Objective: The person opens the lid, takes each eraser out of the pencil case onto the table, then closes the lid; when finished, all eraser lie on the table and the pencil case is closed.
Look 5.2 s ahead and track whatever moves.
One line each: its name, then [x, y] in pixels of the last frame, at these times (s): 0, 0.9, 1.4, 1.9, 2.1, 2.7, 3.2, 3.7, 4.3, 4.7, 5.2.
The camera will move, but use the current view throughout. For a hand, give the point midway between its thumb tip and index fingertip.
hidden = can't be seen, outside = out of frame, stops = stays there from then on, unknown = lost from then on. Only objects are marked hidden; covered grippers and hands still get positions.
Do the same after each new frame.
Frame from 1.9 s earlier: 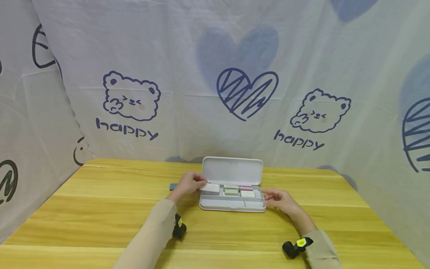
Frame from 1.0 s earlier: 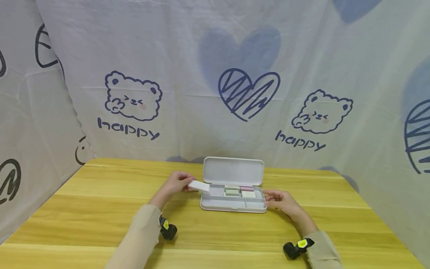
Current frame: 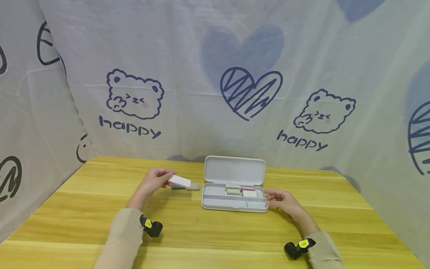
long white eraser: [179, 181] [160, 180] stops
left hand: [174, 171] [153, 172] [152, 176] [152, 180] [153, 181] [153, 180] [152, 174] [162, 171] [178, 169] [191, 169] [210, 172]

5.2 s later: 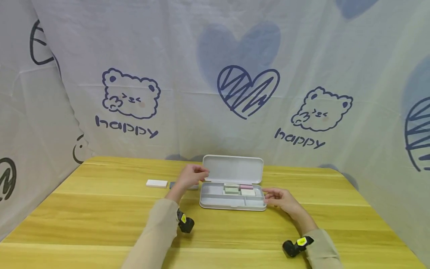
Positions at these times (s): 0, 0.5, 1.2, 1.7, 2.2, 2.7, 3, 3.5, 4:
left hand: [208, 171] [220, 179] [224, 186] [223, 188] [225, 188] [224, 188] [225, 186] [225, 183] [223, 178]

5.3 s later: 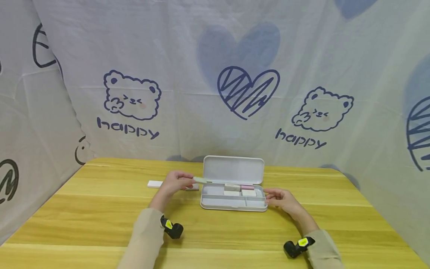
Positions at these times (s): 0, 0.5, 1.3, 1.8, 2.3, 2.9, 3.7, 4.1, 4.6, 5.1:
pale green eraser: [200, 180] [195, 185] [193, 193] stops
left hand: [194, 177] [190, 182] [188, 189] [187, 191] [186, 186] [198, 180] [217, 177] [224, 179] [226, 182] [226, 184]

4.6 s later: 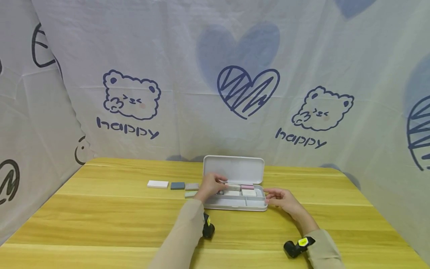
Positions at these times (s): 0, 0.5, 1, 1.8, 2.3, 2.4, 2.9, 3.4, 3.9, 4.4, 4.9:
beige eraser: [233, 187] [233, 187] [233, 187] [233, 187] [233, 186] [233, 186] [230, 185] [230, 184] [227, 185] [217, 185] [208, 184]
left hand: [226, 182] [226, 183] [226, 184] [226, 185] [226, 182] [225, 182] [223, 178] [224, 178] [221, 179] [211, 179] [201, 179]

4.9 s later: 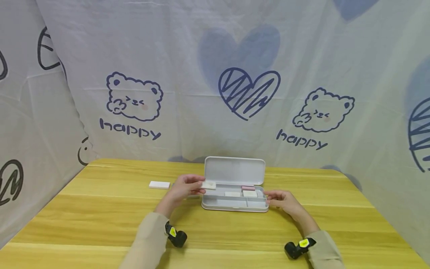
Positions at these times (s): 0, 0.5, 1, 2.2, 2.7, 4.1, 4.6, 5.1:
beige eraser: [209, 185] [196, 185] [184, 185] [178, 192] stops
left hand: [202, 179] [190, 179] [179, 179] [176, 185] [173, 184] [185, 176] [199, 176] [212, 176]

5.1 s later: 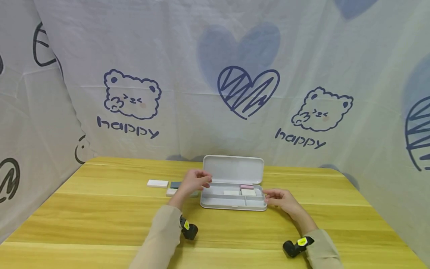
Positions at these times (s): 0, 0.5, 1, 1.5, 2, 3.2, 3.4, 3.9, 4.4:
left hand: [211, 175] [221, 180] [224, 185] [225, 188] [225, 188] [227, 188] [227, 189] [226, 188] [226, 184]

